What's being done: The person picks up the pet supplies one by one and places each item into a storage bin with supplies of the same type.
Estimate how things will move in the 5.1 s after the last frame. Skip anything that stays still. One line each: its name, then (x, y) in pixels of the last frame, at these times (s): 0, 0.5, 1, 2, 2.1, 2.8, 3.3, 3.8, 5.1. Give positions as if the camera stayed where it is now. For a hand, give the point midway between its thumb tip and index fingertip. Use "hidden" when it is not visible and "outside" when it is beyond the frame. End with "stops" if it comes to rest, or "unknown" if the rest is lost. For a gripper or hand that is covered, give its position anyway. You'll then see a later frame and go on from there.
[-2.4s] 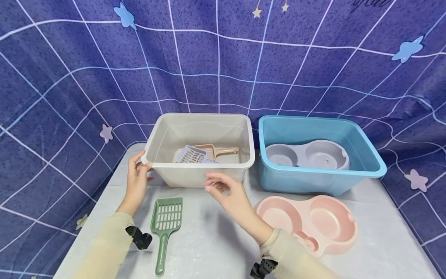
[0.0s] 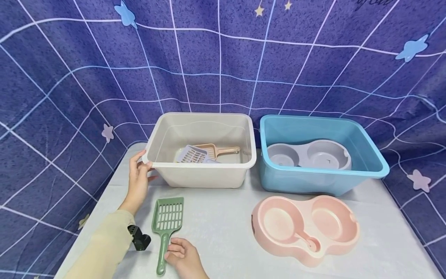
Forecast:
green litter scoop: (167, 227) (167, 227) (168, 227) (177, 224) (178, 224) (183, 221) (189, 219) (195, 215) (208, 204)
right hand: (162, 247) (161, 245) (162, 245) (172, 243) (173, 243) (180, 242) (186, 241) (192, 239) (204, 231)

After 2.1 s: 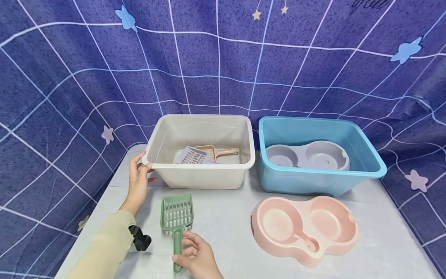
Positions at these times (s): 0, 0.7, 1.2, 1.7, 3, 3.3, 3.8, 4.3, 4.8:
green litter scoop: (177, 224) (182, 221) (188, 219) (194, 215) (207, 204) (209, 200) (214, 190) (216, 181) (220, 166)
right hand: (173, 244) (180, 243) (185, 241) (191, 239) (203, 231) (204, 227) (209, 217) (212, 206) (216, 189)

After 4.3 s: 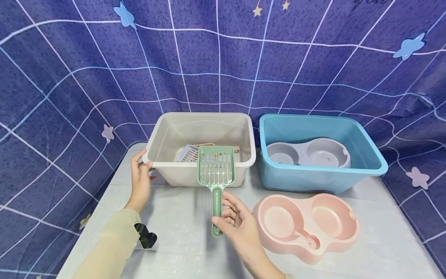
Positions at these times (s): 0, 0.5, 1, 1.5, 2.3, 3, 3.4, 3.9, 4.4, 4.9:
green litter scoop: (217, 180) (221, 165) (227, 144) (225, 129) (226, 129) (228, 130) (219, 156) stops
right hand: (213, 204) (217, 188) (225, 164) (223, 146) (227, 142) (227, 144) (228, 145) (232, 138) (259, 140) (283, 147)

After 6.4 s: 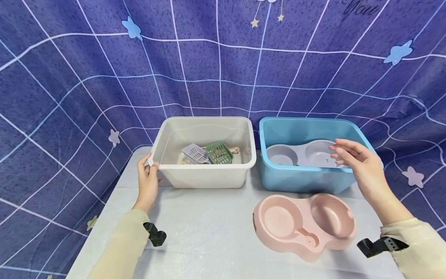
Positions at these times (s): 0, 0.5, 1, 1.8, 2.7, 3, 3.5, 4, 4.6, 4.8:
left hand: (147, 159) (147, 158) (147, 158) (147, 158) (146, 158) (147, 158) (145, 157) (138, 164) (172, 182) (181, 186)
right hand: (331, 146) (352, 149) (371, 151) (377, 158) (364, 151) stops

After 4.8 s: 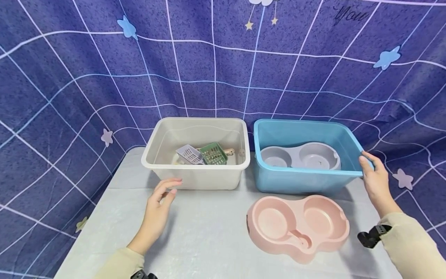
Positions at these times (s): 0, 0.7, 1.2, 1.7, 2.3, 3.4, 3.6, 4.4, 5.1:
left hand: (174, 186) (210, 203) (235, 212) (241, 219) (245, 215) (251, 212) (251, 212) (252, 206) (254, 206)

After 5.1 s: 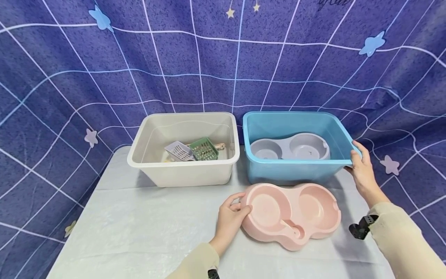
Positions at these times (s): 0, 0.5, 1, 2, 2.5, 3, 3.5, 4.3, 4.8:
pink double pet bowl: (291, 212) (288, 212) (287, 210) (285, 210) (284, 209) (289, 200) (293, 184) (289, 152) (291, 132)
left hand: (244, 201) (238, 201) (234, 200) (228, 199) (222, 197) (220, 189) (221, 175) (221, 147) (224, 125)

